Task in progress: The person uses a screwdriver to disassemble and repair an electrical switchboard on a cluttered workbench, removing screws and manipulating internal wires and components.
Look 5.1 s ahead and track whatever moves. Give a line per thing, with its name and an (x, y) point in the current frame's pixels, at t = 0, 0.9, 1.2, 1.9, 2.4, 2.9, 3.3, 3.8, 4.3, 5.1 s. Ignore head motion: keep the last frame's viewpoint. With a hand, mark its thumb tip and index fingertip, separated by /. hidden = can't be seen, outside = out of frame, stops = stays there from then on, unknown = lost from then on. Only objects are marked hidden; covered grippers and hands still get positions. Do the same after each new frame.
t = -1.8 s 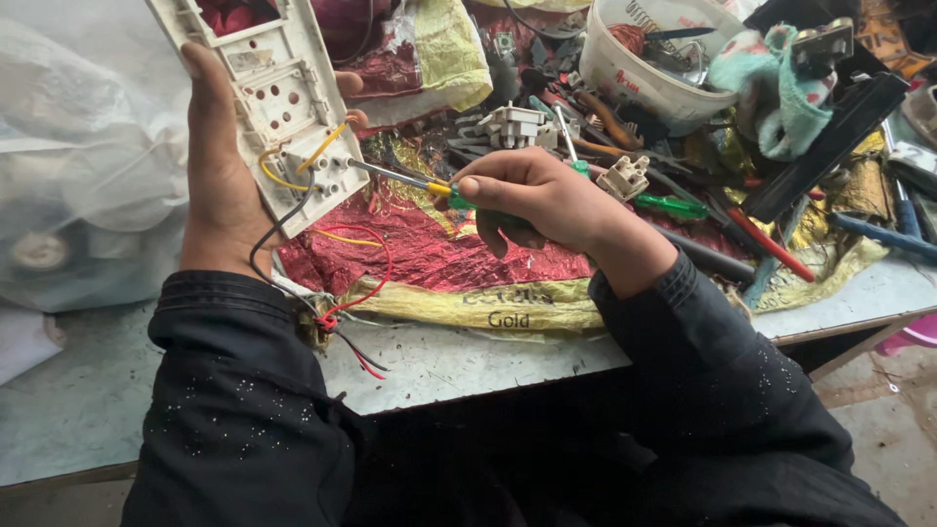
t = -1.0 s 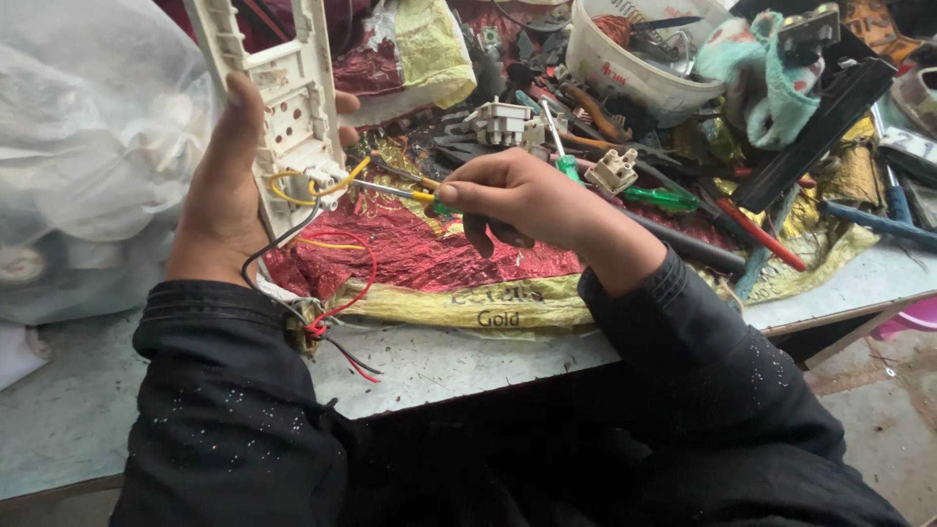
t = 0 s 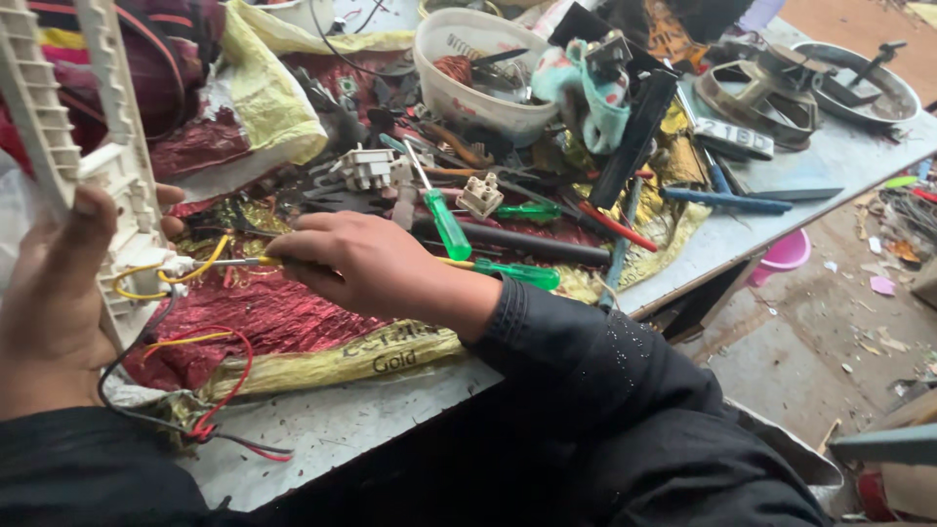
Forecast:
white switchboard faceplate: (100, 161) (99, 150) (99, 146) (79, 161) (84, 155) (69, 151) (61, 155) (47, 154) (100, 147) (74, 160)
green screwdriver with yellow collar: (271, 261) (248, 255) (292, 235) (287, 245) (282, 240) (280, 239) (291, 237) (297, 247) (322, 258) (318, 271)
white socket module: (154, 274) (160, 255) (163, 249) (156, 264) (157, 260) (156, 258) (158, 260) (166, 256) (192, 258) (270, 265)
knotted red, black and yellow wire bundle: (202, 425) (218, 373) (208, 403) (195, 422) (201, 421) (198, 422) (199, 421) (205, 415) (209, 407) (260, 435)
short yellow wire: (143, 290) hidden hidden (132, 285) (135, 283) (131, 283) (134, 280) (145, 273) (209, 279) (313, 294)
left hand: (78, 199)/(153, 188) (211, 183)/(271, 182) (120, 179)/(199, 173) (16, 185)/(137, 165) (39, 181)/(149, 174) (9, 182)/(130, 163) outside/(121, 160) outside/(96, 150) (86, 200)/(158, 163) (31, 185)/(118, 159)
right hand: (290, 275)/(273, 253) (284, 265)/(256, 239) (308, 259)/(298, 220) (300, 264)/(295, 227) (300, 254)/(296, 224) (308, 248)/(294, 233) (312, 253)/(294, 220) (304, 266)/(303, 239) (273, 277)/(254, 235) (276, 290)/(267, 246)

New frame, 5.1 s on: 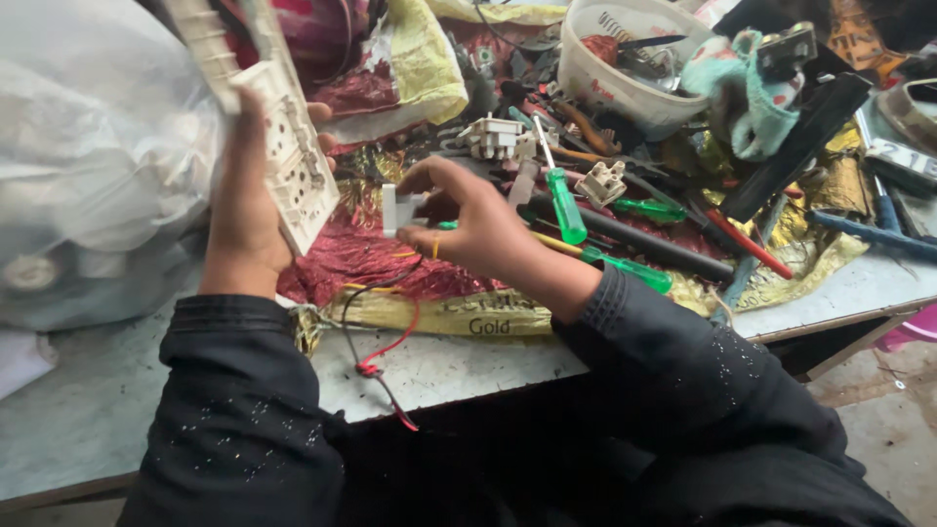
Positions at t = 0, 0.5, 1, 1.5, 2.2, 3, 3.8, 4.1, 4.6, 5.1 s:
white switchboard faceplate: (266, 88) (363, 104) (349, 134) (334, 174) stops
green screwdriver with yellow collar: (447, 225) (447, 225) (447, 225) (447, 225) (447, 225) hidden (452, 210) (453, 184) (449, 226) (403, 306)
white socket module: (401, 211) (402, 249) (419, 205) (427, 193) (380, 161) (383, 147) (345, 196) (316, 206) (340, 190) (313, 177)
knotted red, black and yellow wire bundle: (367, 363) (390, 389) (422, 348) (435, 347) (404, 315) (429, 323) (424, 333) (410, 336) (420, 330) (418, 352)
short yellow wire: (433, 246) (450, 227) (469, 206) (486, 199) (355, 185) hidden (348, 257) (324, 270) (360, 252) (333, 230)
left hand: (241, 103)/(298, 92) (393, 159)/(325, 65) (375, 194)/(299, 93) (379, 132)/(383, 98) (354, 137)/(405, 115) (396, 151)/(388, 102) (331, 142)/(351, 128) (298, 156)/(327, 133) (314, 144)/(329, 119) (279, 139)/(290, 118)
right hand: (402, 235)/(401, 193) (417, 268)/(372, 243) (445, 204)/(414, 166) (463, 179)/(437, 158) (445, 190)/(441, 160) (417, 200)/(421, 178) (460, 224)/(464, 205) (475, 202)/(465, 183) (415, 273)/(421, 249) (399, 340)/(399, 325)

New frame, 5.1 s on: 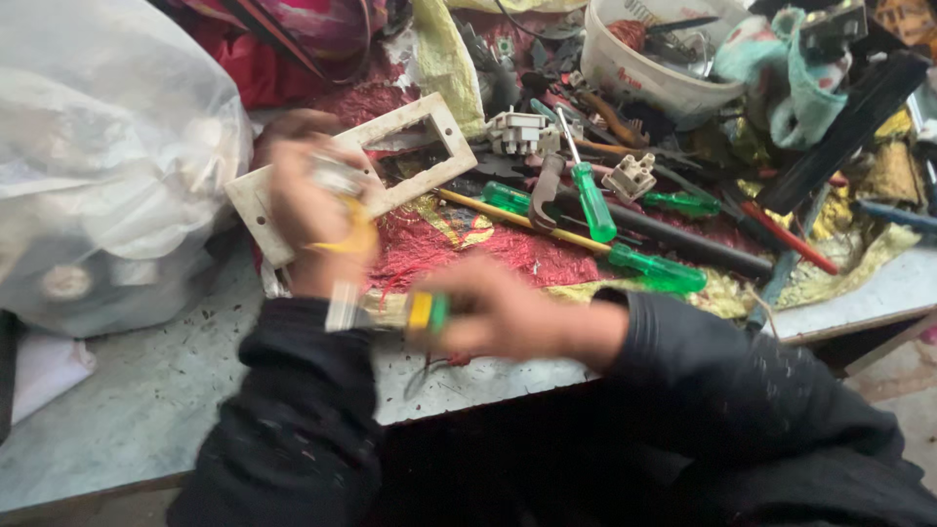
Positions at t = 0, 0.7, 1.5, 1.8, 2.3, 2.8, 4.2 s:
green screwdriver with yellow collar: (425, 310) (432, 210) (579, 98) (590, 114) (466, 185) (457, 217) (447, 217)
white socket module: (337, 179) (397, 194) (323, 172) (328, 177) (348, 186) (335, 190) (359, 193)
knotted red, black and yellow wire bundle: (439, 356) (467, 349) (527, 199) (537, 226) (456, 298) stops
short yellow wire: (356, 231) (408, 246) (344, 207) (348, 206) (365, 223) (351, 237) (368, 229)
left hand: (304, 141)/(315, 120) (371, 157)/(374, 144) (296, 135)/(302, 115) (301, 135)/(308, 120) (334, 142)/(354, 120) (313, 146)/(345, 116) (344, 150)/(383, 132)
right hand: (420, 345)/(420, 330) (414, 234)/(416, 243) (556, 118)/(573, 126) (569, 130)/(610, 136) (474, 200)/(456, 164) (467, 230)/(451, 212) (459, 237)/(439, 207)

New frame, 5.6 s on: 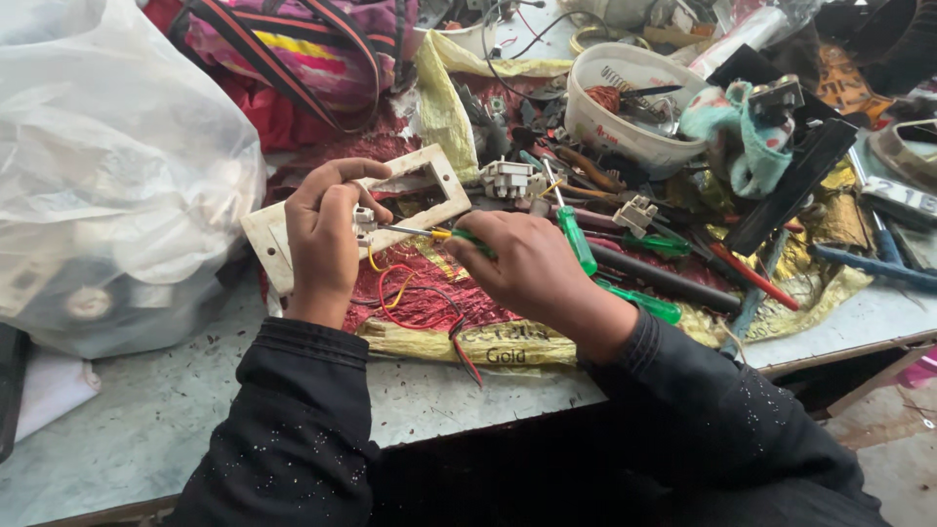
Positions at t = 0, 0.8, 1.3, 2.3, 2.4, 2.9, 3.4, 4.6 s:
green screwdriver with yellow collar: (451, 236) (445, 234) (455, 227) (535, 205) (590, 157) (515, 229) (440, 252) (443, 257)
white socket module: (362, 224) (348, 224) (368, 235) (307, 211) (318, 215) (370, 234) (340, 222) (368, 240)
knotted red, black and yellow wire bundle: (454, 328) (454, 328) (454, 328) (522, 255) (529, 223) (528, 208) (526, 193) (526, 193)
short yellow wire: (372, 261) (367, 252) (380, 265) (335, 242) (350, 276) (383, 265) (361, 259) (369, 276)
left hand: (348, 188)/(382, 173) (331, 186)/(364, 164) (352, 197)/(390, 179) (282, 172)/(307, 138) (346, 178)/(382, 166) (368, 198)/(411, 175) (328, 184)/(365, 155) (361, 202)/(397, 187)
right hand: (449, 256)/(470, 240) (445, 257)/(451, 227) (473, 237)/(454, 221) (512, 224)/(506, 202) (554, 168)/(548, 153) (482, 203)/(470, 193) (440, 273)/(432, 241) (447, 271)/(425, 237)

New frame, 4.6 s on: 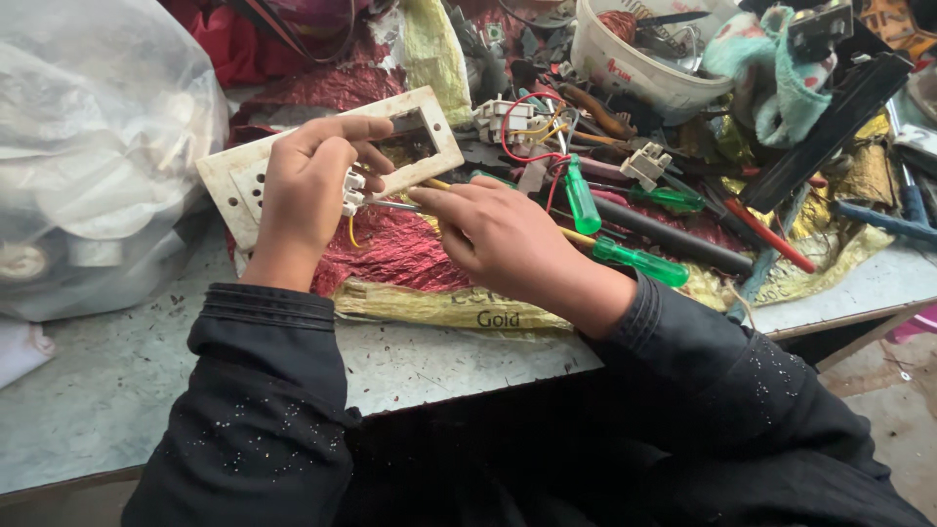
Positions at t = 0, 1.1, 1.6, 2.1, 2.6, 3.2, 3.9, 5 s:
green screwdriver with yellow collar: (436, 212) (442, 195) (434, 197) stops
white socket module: (351, 192) (348, 180) (344, 179) (340, 175) (331, 173) (333, 175) (336, 180) (342, 180)
short yellow wire: (353, 233) (352, 224) (347, 224) (344, 220) (343, 215) (343, 217) stops
left hand: (342, 147)/(384, 129) (330, 139)/(370, 115) (326, 139)/(365, 114) (320, 134)/(361, 111) (310, 134)/(351, 104) (316, 138)/(356, 109) (320, 142)/(358, 115) (326, 142)/(367, 116)
right hand: (441, 229)/(416, 189) (439, 218)/(456, 192) (437, 219)/(443, 187) (439, 214)/(437, 186) (435, 214)/(437, 176) (437, 211)/(430, 182) (435, 209)/(440, 186) (440, 217)/(431, 187)

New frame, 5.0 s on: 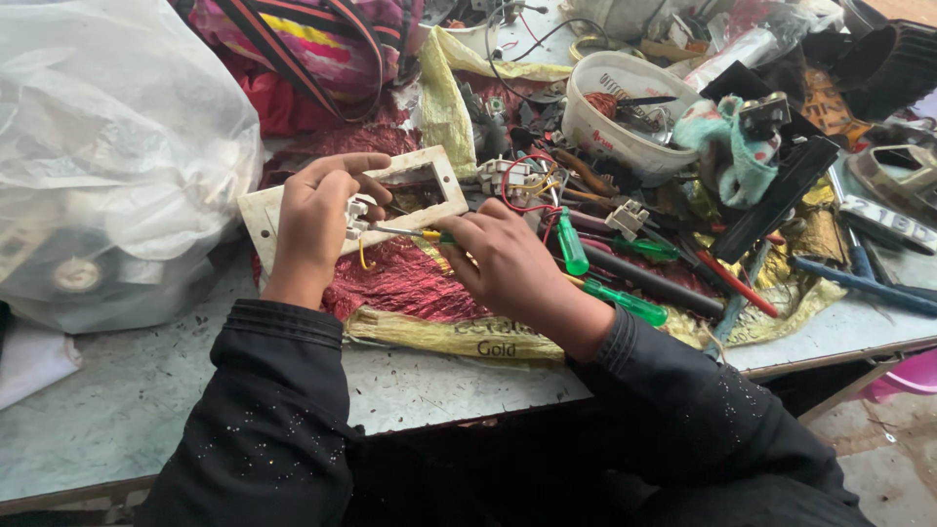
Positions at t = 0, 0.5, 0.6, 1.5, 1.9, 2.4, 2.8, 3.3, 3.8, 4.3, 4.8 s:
green screwdriver with yellow collar: (438, 236) (478, 204) (482, 210) (461, 248) (437, 249) (459, 251) stops
white socket module: (357, 217) (362, 218) (363, 219) (372, 222) (377, 223) (366, 208) (367, 207) (371, 217) (388, 225) (398, 232) (401, 234)
short yellow wire: (362, 253) (375, 271) (378, 275) (403, 306) (392, 304) (524, 186) (542, 184) (526, 186) stops
left hand: (346, 184)/(383, 164) (379, 192)/(403, 175) (413, 234)/(428, 218) (370, 185)/(410, 171) (372, 185)/(408, 171) (358, 174)/(390, 153) (357, 172)/(389, 151) (367, 180)/(402, 167) (382, 192)/(417, 181) (391, 194)/(429, 184) (394, 196)/(432, 187)
right hand: (443, 253)/(436, 226) (494, 214)/(488, 198) (498, 219)/(490, 198) (437, 259)/(430, 233) (415, 312)/(414, 295) (511, 190)/(517, 183) (556, 190)/(564, 181) (446, 257)/(454, 237) (422, 252)/(427, 236) stops

